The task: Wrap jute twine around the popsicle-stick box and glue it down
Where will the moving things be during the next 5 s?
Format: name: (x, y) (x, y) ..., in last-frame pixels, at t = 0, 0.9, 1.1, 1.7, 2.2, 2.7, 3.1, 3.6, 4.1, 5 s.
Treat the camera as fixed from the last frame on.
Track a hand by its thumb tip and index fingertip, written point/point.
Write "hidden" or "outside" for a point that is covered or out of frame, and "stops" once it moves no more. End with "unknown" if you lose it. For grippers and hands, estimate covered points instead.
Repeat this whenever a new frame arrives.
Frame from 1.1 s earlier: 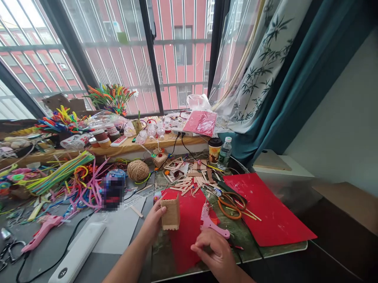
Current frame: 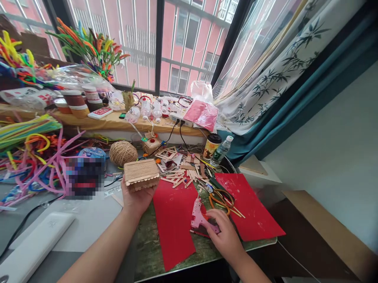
twine-wrapped popsicle-stick box: (142, 175) (164, 186) (161, 185) (167, 191) (161, 183) (160, 185) (165, 190) (174, 192) stops
pink hot glue gun: (201, 219) (220, 203) (216, 201) (205, 199) (211, 209) (213, 215) (203, 181) (197, 183) (196, 185) (194, 187)
left hand: (127, 174)/(139, 165) (155, 181)/(161, 173) (150, 176)/(160, 171) (165, 187)/(165, 175) (154, 175)/(152, 173) (150, 175)/(150, 174) (161, 183)/(157, 179) (171, 188)/(167, 176) (168, 185)/(167, 181) (169, 187)/(169, 183)
right hand: (207, 223)/(206, 217) (213, 210)/(214, 202) (209, 202)/(208, 199) (196, 198)/(194, 199) (199, 215)/(201, 208) (212, 218)/(212, 220) (194, 179)/(192, 179) (185, 188)/(190, 185) (184, 188)/(190, 186) (181, 189)/(187, 188)

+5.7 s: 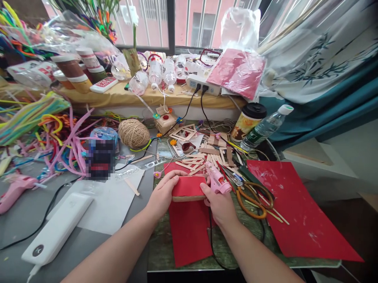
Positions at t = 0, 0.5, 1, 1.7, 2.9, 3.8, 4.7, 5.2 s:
twine-wrapped popsicle-stick box: (189, 189) (189, 189) (190, 189) (190, 189) (174, 169) (164, 169) (183, 181) (180, 183)
pink hot glue gun: (217, 180) (218, 178) (220, 176) (216, 176) (322, 188) (295, 199) stops
left hand: (180, 176)/(185, 176) (182, 176)/(184, 178) (174, 171)/(185, 177) (192, 191)/(188, 176) (165, 165)/(170, 160) (156, 164)/(165, 160) (176, 176)/(181, 163) (175, 174)/(181, 164)
right hand: (201, 182)/(207, 185) (206, 180)/(205, 180) (209, 178)/(204, 178) (201, 185)/(204, 179) (299, 196)/(291, 189) (309, 210)/(312, 199) (186, 188)/(196, 162) (186, 184)/(189, 165)

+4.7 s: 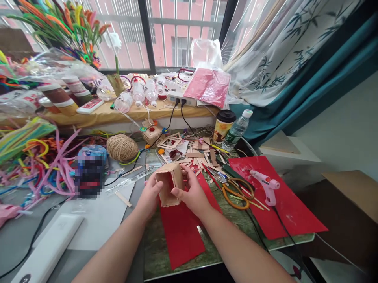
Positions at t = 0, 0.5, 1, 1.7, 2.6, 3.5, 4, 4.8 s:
twine-wrapped popsicle-stick box: (169, 184) (168, 187) (174, 178) (161, 174) (177, 169) (176, 171) (172, 176) (175, 177)
left hand: (162, 180)/(167, 169) (162, 178)/(168, 170) (163, 186)/(170, 169) (146, 173)/(163, 169) (169, 181)/(170, 167) (175, 186)/(160, 162) (167, 187)/(158, 164) (160, 187)/(160, 166)
right hand: (172, 189)/(181, 166) (172, 186)/(175, 169) (179, 184)/(181, 163) (182, 182)/(182, 172) (182, 177)/(193, 164) (181, 177)/(190, 165) (175, 187)/(187, 164) (178, 185)/(186, 166)

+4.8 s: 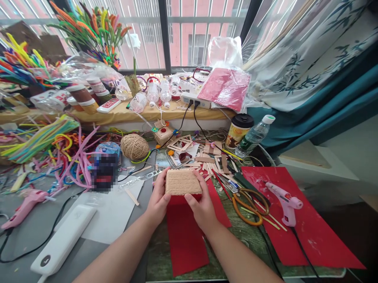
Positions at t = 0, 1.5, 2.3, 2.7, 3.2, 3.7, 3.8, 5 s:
twine-wrapped popsicle-stick box: (183, 182) (178, 183) (180, 183) (171, 187) (181, 203) (183, 204) (183, 203) (166, 179)
left hand: (168, 192)/(169, 169) (177, 189)/(167, 168) (179, 192)/(170, 170) (183, 207)/(158, 170) (184, 234)/(172, 177) (182, 231)/(173, 179) (185, 227)/(173, 177) (158, 173)/(174, 171)
right hand: (186, 192)/(195, 172) (182, 196)/(196, 172) (182, 195)/(196, 173) (177, 211)/(182, 179) (181, 227)/(190, 174) (180, 224)/(191, 175) (179, 224)/(191, 174) (194, 184)/(191, 186)

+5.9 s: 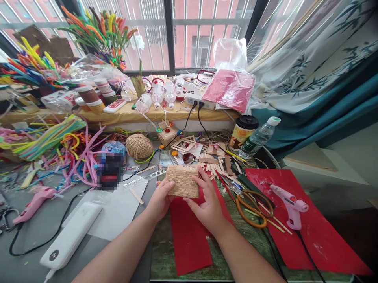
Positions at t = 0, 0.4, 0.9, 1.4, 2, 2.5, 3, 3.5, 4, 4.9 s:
twine-wrapped popsicle-stick box: (182, 182) (174, 174) (182, 183) (181, 190) (186, 220) (196, 198) (163, 169) (175, 174) (189, 187) (186, 181)
short wooden popsicle stick: hidden hidden hidden hidden hidden hidden hidden (216, 168) (202, 180) (202, 184)
left hand: (174, 181)/(179, 173) (168, 178)/(166, 167) (182, 186)/(177, 173) (155, 182)/(164, 174) (159, 174)/(154, 186) (181, 216)/(181, 183) (157, 170)/(165, 168) (168, 176)/(174, 173) (186, 189)/(192, 183) (184, 190)/(183, 176)
right hand: (187, 197)/(193, 177) (204, 181)/(206, 168) (188, 193)/(194, 175) (183, 201)/(192, 177) (190, 236)/(194, 207) (201, 212)/(208, 188) (196, 167)/(195, 167) (214, 176)/(212, 177) (208, 184)/(207, 174) (207, 188)/(204, 181)

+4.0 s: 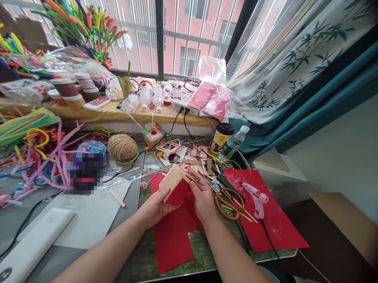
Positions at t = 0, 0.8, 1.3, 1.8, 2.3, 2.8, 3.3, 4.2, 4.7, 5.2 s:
twine-wrapped popsicle-stick box: (174, 186) (171, 180) (178, 179) (177, 178) (176, 179) (178, 179) (179, 179) (179, 179) (180, 179) (172, 181)
short wooden popsicle stick: (186, 178) (186, 182) (181, 192) (178, 190) (177, 190) (178, 189) (179, 190) (177, 190) (177, 191) (183, 193)
left hand: (171, 188)/(177, 182) (169, 188)/(168, 176) (173, 191)/(173, 174) unknown
right hand: (191, 182)/(190, 173) (190, 185)/(188, 179) (190, 194)/(187, 186) (188, 191)/(183, 186) (186, 193)/(183, 190) (185, 192)/(187, 190) (185, 193)/(189, 192) (183, 194)/(188, 196) (185, 190)/(189, 200) (189, 185)/(186, 189)

